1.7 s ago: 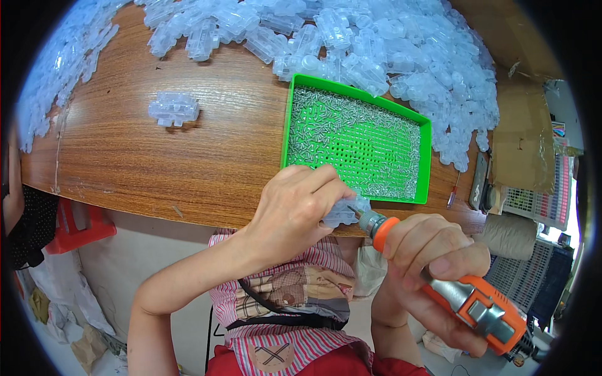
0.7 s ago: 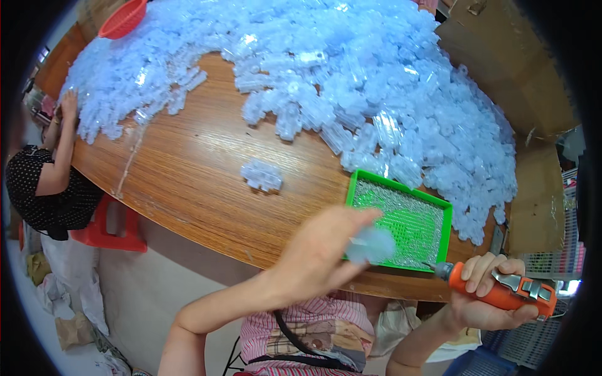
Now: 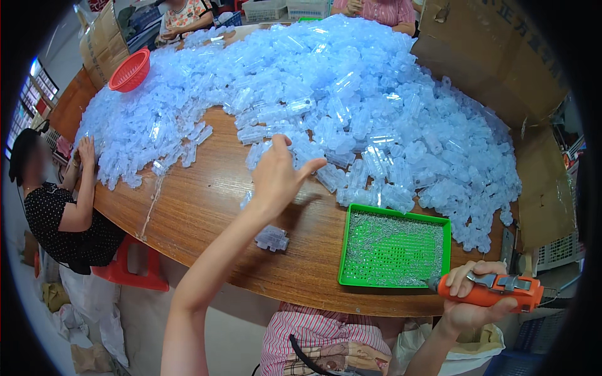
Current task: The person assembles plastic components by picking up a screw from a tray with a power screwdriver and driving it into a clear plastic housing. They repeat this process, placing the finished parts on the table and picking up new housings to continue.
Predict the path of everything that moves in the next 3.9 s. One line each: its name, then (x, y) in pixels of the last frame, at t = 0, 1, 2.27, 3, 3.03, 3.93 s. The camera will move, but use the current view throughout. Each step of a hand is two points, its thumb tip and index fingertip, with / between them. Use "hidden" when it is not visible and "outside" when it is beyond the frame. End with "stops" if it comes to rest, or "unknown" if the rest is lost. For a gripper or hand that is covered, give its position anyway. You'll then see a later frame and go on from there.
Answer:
orange power screwdriver: (485, 289) (476, 278) (450, 271) (456, 323) (459, 324) (490, 326)
clear plastic housing: hidden (376, 295) (381, 293) (381, 292) (381, 292) (387, 289)
left hand: (320, 161)/(286, 148) (365, 307)/(381, 285) (370, 303)/(380, 282) stops
right hand: (514, 308)/(479, 268) (502, 296)/(457, 256) (480, 296)/(437, 248) (481, 371)/(459, 317) (488, 372)/(467, 317) (507, 375)/(497, 316)

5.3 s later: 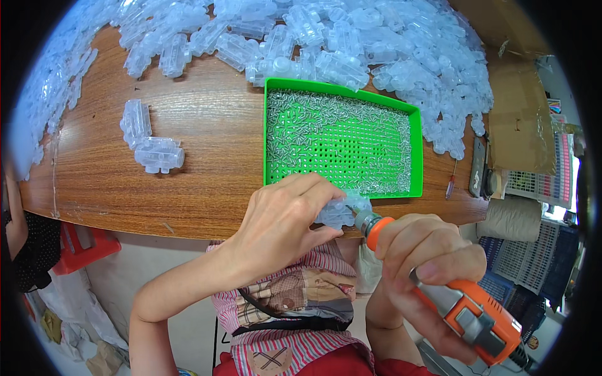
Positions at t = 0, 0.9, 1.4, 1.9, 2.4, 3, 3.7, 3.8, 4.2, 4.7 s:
orange power screwdriver: (442, 287) (502, 224) (498, 223) (500, 231) (499, 210) (455, 176) (447, 179) (459, 197) (448, 297) (411, 303)
clear plastic housing: (342, 211) (204, 156) (184, 181) stops
clear plastic housing: (238, 52) (238, 52) (238, 52) (242, 61) (267, 242) (270, 232) (324, 209) stops
left hand: (333, 230)/(336, 196) (223, 177)/(203, 141) (204, 81)/(205, 53) (222, 76)/(235, 42) (264, 274)/(295, 246) (244, 246)/(269, 218) (321, 228)/(321, 196) (323, 225)/(325, 192) (327, 225)/(326, 197) (327, 230)/(330, 197)
right hand: (443, 364)/(429, 275) (546, 259)/(508, 189) (537, 258)/(489, 188) (531, 267)/(487, 196) (530, 252)/(468, 166) (487, 202)/(406, 136) (485, 212)/(409, 141) (502, 240)/(434, 154) outside/(442, 285) (362, 320)/(391, 291)

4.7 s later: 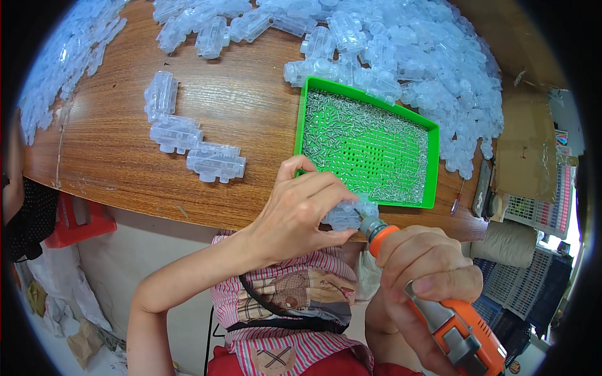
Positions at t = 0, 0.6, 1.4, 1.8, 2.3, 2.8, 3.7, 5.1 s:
orange power screwdriver: (435, 299) (515, 253) (503, 237) (501, 232) (477, 201) (465, 192) (494, 276) (510, 253)
clear plastic housing: (348, 213) (345, 200) (248, 132) stops
clear plastic housing: (309, 72) (309, 72) (325, 66) (281, 58) (301, 234) (303, 231) (350, 212) (350, 201)
left hand: (344, 231)/(352, 200) (336, 215)/(332, 172) (331, 68)/(310, 51) (289, 34)/(275, 40) (292, 246)/(297, 206) (296, 256)/(296, 208) (333, 229)/(340, 198) (331, 217)/(336, 178)
right hand: (389, 315)/(419, 287) (553, 295)/(528, 222) (531, 273)/(491, 195) (527, 271)/(486, 192) (506, 232)/(449, 160) (502, 221)/(438, 154) (515, 347)/(506, 259) (548, 296)/(517, 223)

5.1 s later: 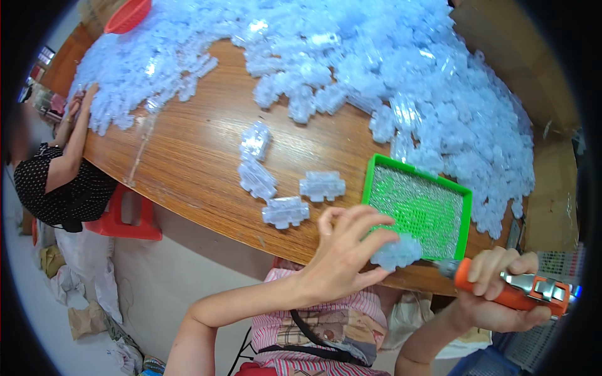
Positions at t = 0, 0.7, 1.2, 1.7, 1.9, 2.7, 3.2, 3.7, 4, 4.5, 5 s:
orange power screwdriver: (508, 287) (507, 275) (505, 277) (503, 276) (504, 277) (479, 248) (478, 254) (476, 310) (460, 311) (482, 292) (512, 264)
clear plastic housing: (255, 142) (266, 140) (284, 160) stops
clear plastic housing: (396, 251) (303, 189) stops
clear plastic housing: (302, 103) (302, 103) (300, 99) (322, 137) (364, 188) (398, 260) (397, 261) (397, 261) (397, 262) (397, 262) (225, 142)
left hand: (380, 263)/(388, 233) (294, 151)/(275, 122) (305, 108)/(281, 105) (316, 154)/(306, 130) (348, 210)/(352, 174) (382, 275)/(395, 248) (378, 275)/(394, 251) (381, 275)/(395, 250) (381, 278)/(397, 251) (383, 276)/(398, 251) (240, 159)/(220, 136)
right hand: (542, 318)/(513, 263) (532, 300)/(502, 252) (529, 303)/(499, 252) (525, 304)/(494, 250) (526, 308)/(495, 248) (506, 274)/(460, 219) (502, 293)/(465, 225) (482, 374)/(475, 300) (454, 363)/(454, 301) (510, 345)/(480, 269) (540, 275)/(507, 238)

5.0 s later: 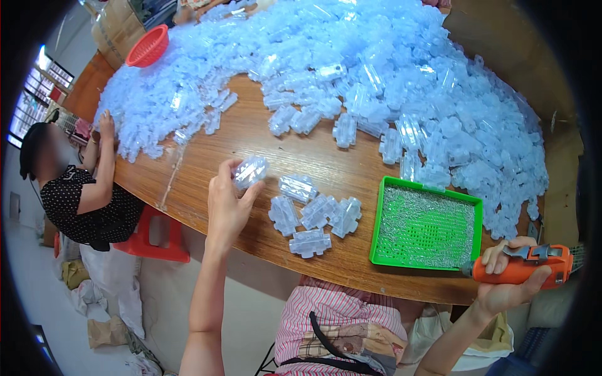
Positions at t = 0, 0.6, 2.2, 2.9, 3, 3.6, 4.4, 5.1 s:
orange power screwdriver: (519, 266) (516, 270) (490, 252) (499, 282) (498, 292) (461, 315) (518, 267) (512, 265)
clear plastic housing: (249, 172) (265, 190) stops
clear plastic housing: (282, 120) (284, 117) (401, 284) (408, 272) (407, 273) (403, 274) (371, 220) (265, 169)
left hand: (263, 186)/(244, 166) (289, 125)/(267, 115) (398, 304)/(413, 272) (400, 290)/(417, 233) (401, 290)/(417, 233) (401, 287)/(418, 248) (369, 236)/(368, 194) (298, 126)/(300, 112)
right hand: (548, 272)/(514, 241) (539, 277)/(509, 249) (512, 268)/(463, 225) (520, 325)/(490, 253) (521, 348)/(501, 267) outside/(448, 299) (558, 280)/(519, 240) (541, 279)/(501, 240)

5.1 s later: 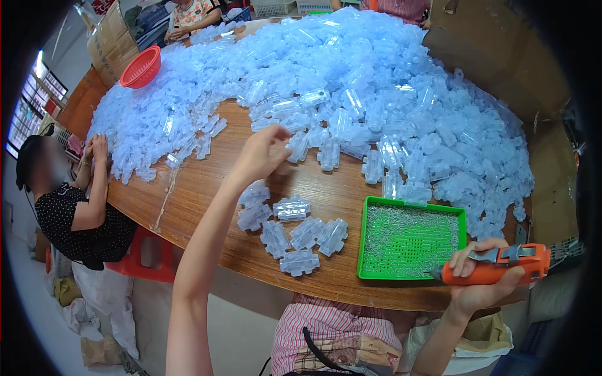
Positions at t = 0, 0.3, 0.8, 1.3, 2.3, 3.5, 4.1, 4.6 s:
orange power screwdriver: (493, 267) (495, 267) (490, 264) (469, 257) (474, 302) (487, 267) (472, 264) (473, 316)
clear plastic housing: (277, 134) (290, 153) (295, 168) (389, 287) (389, 286) (387, 279) (394, 283) (395, 284)
left hand: (284, 152)/(285, 138) (278, 160)/(297, 145) (290, 186)/(291, 159) (381, 302)/(387, 277) (379, 302)/(389, 276) (381, 296)/(401, 245) (378, 298)/(402, 243) (385, 302)/(393, 253)
right hand: (524, 275)/(481, 245) (522, 276)/(482, 247) (514, 277)/(465, 243) (498, 275)/(450, 236) (508, 350)/(476, 282) (512, 291)/(468, 247) (499, 282)/(455, 244) (489, 372)/(474, 308)

